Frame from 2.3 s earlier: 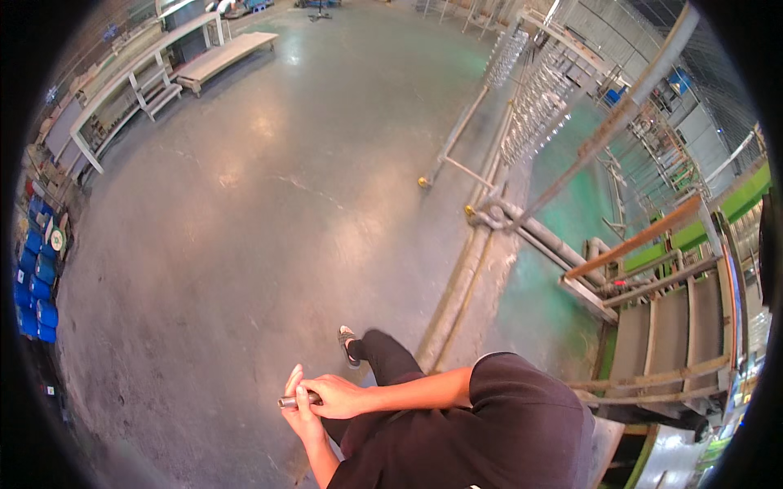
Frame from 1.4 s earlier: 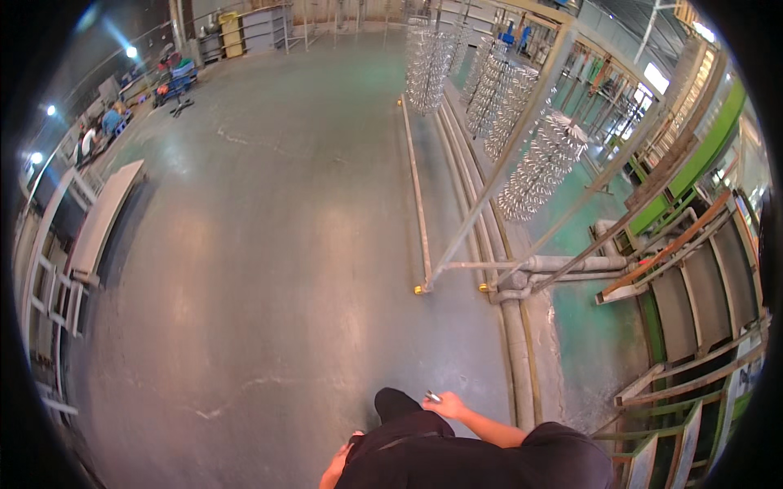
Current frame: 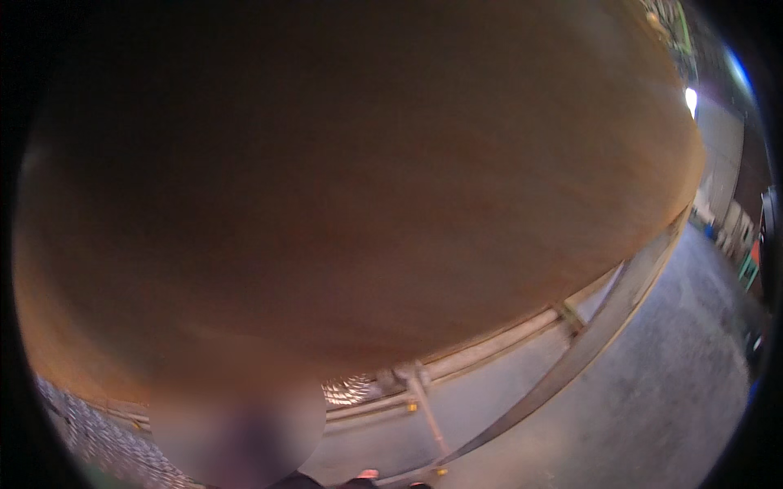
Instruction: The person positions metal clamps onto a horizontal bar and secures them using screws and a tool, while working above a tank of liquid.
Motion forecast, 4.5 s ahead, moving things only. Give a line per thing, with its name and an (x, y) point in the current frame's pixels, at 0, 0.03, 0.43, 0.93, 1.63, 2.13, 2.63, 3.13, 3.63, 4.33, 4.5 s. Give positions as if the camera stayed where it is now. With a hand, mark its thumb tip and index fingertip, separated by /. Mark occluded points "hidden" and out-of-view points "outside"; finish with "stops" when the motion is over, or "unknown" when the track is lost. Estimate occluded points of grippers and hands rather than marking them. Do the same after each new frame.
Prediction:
silver metal socket tool: hidden hidden hidden outside outside outside (652, 465) (687, 398) (656, 294) (639, 229) (625, 219)
cylindrical rack of metal parts with copper hook: (349, 390) (349, 390) (349, 390) (306, 386) outside outside (619, 441) (652, 333) (652, 283) (642, 232) (638, 218)
left hand: (287, 209)/(285, 217) (275, 208)/(274, 215) (272, 180)/(269, 187) (276, 292)/(269, 302) outside outside (614, 410)/(620, 420) (658, 311)/(663, 320) (668, 248)/(672, 255) (678, 162)/(681, 168) (666, 150)/(669, 155)
right hand: (453, 479)/(460, 487) (447, 478)/(452, 486) outside outside outside outside (649, 464)/(648, 470) (681, 397)/(681, 403) (654, 295)/(655, 300) (635, 230)/(640, 234) (625, 220)/(629, 224)

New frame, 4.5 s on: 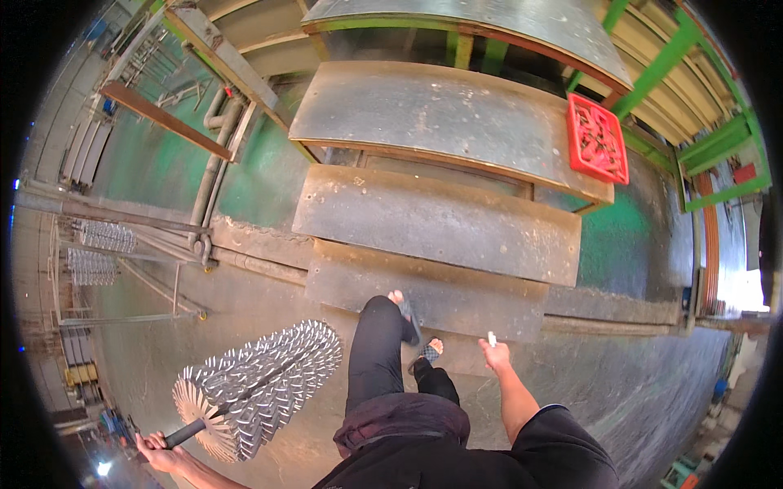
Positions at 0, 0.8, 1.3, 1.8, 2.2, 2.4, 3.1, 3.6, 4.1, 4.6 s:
silver metal socket tool: (492, 339) (443, 255) (488, 121) (574, 4) outside outside hidden hidden hidden hidden
cylindrical rack of metal parts with copper hook: (254, 389) (179, 127) hidden hidden hidden hidden hidden hidden hidden hidden
right hand: (480, 343)/(485, 354) (440, 255)/(444, 244) (494, 131)/(504, 137) outside/(584, 17) outside outside unknown

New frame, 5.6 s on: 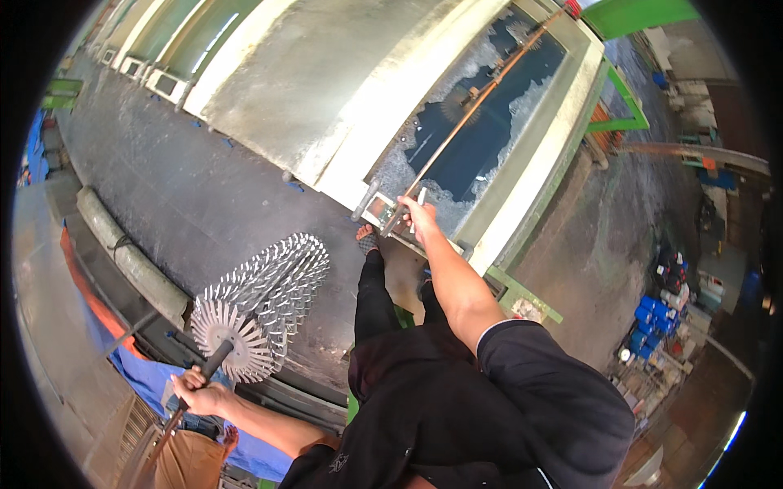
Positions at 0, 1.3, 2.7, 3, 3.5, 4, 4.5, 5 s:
silver metal socket tool: (420, 200) (480, 248) (489, 265) (508, 325) (492, 368) hidden hidden hidden
cylindrical rack of metal parts with copper hook: (257, 306) (259, 296) hidden (610, 322) (667, 313) (548, 195) (586, 237) (586, 237)
long copper bar with end bracket: (471, 112) (503, 153) (536, 155) stops
left hand: (169, 378)/(187, 387) (145, 362)/(165, 374) unknown
right hand: (400, 196)/(404, 203) (465, 248)/(465, 250) (482, 259)/(476, 263) (506, 314)/(494, 316) (491, 362)/(481, 365) (452, 386)/(451, 391) (457, 395)/(457, 396) (458, 398)/(459, 397)

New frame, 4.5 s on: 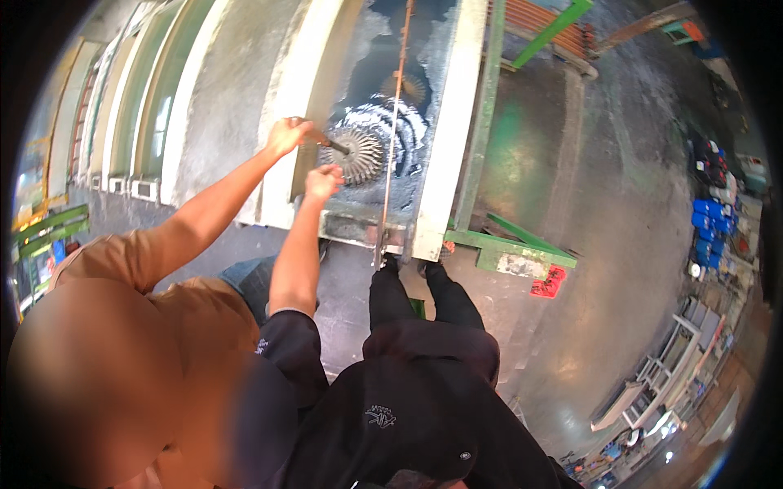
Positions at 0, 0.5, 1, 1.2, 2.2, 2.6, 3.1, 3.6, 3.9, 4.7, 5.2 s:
silver metal socket tool: hidden hidden hidden hidden hidden hidden hidden hidden (548, 328) (513, 366) (481, 378)
long copper bar with end bracket: (396, 98) (396, 98) (396, 98) (396, 98) (388, 105) (381, 104) (374, 94) (369, 84) stops
left hand: (339, 169)/(339, 169) (388, 245)/(382, 239) (382, 242)/(381, 237) (383, 242)/(384, 240) (373, 246)/(373, 238) (354, 244)/(354, 241) (346, 240)/(347, 235) (419, 319)/(408, 311) (525, 351)/(531, 323) (515, 368)/(509, 367) (489, 377)/(484, 384)
right hand: (470, 378)/(474, 379) (477, 381)/(480, 379) (474, 381)/(476, 378) (475, 382)/(476, 378) (453, 381)/(455, 378) (459, 383)/(461, 383) (472, 377)/(469, 383) (529, 347)/(518, 356) (548, 331)/(541, 330) (556, 393)/(551, 393) (567, 344)/(568, 343)

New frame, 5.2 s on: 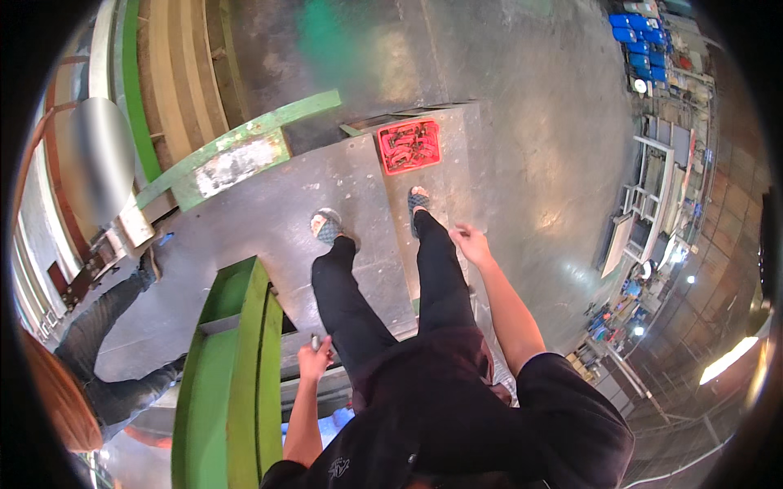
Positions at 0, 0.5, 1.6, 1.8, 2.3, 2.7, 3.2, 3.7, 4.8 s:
silver metal socket tool: (314, 342) hidden hidden (339, 321) (376, 311) (287, 408) (238, 411) (157, 401) hidden
red C-clamp: hidden hidden (439, 133) (439, 197) (385, 297) (292, 386) (243, 395) (155, 389) hidden
left hand: (326, 336)/(327, 348) (312, 305)/(315, 306) (323, 323)/(325, 325) (337, 301)/(336, 299) (391, 307)/(389, 297) (293, 403)/(286, 384) (232, 402)/(238, 398) (146, 392)/(153, 386) unknown
right hand: (450, 230)/(459, 224) (435, 132)/(439, 132) (440, 136)/(445, 135) (448, 183)/(446, 182) (388, 288)/(380, 281) (332, 382)/(331, 381) (280, 404)/(273, 381) (170, 396)/(176, 378) unknown

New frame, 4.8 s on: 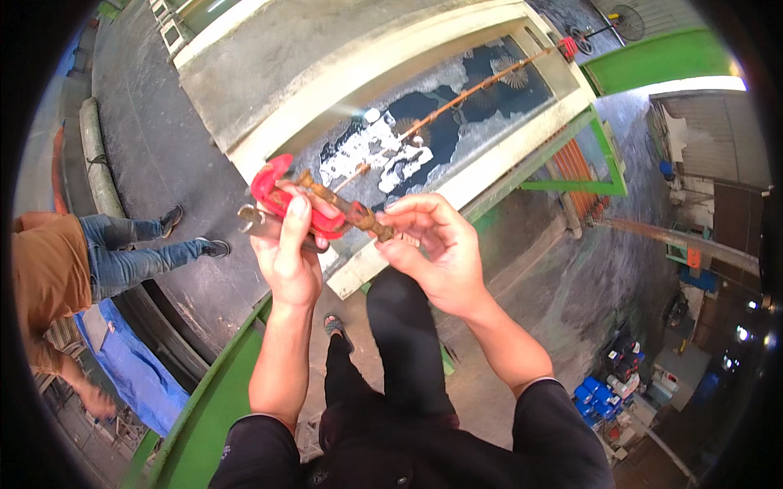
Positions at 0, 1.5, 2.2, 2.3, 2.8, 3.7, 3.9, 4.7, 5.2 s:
silver metal socket tool: (261, 222) (338, 191) (349, 225) (352, 218) (355, 198) stops
red C-clamp: (306, 202) (359, 170) (360, 209) (361, 204) (365, 182) stops
left hand: (295, 200)/(296, 183) (349, 169)/(353, 170) (352, 208)/(355, 209) (352, 203)/(356, 202) (353, 182)/(362, 179) (362, 182)/(370, 180) stops
right hand: (387, 239)/(387, 215) (399, 173)/(390, 188) (377, 220)/(373, 228) (376, 215)/(373, 221) (379, 199)/(377, 204) (388, 192)/(378, 198) (387, 190)/(379, 196) stops

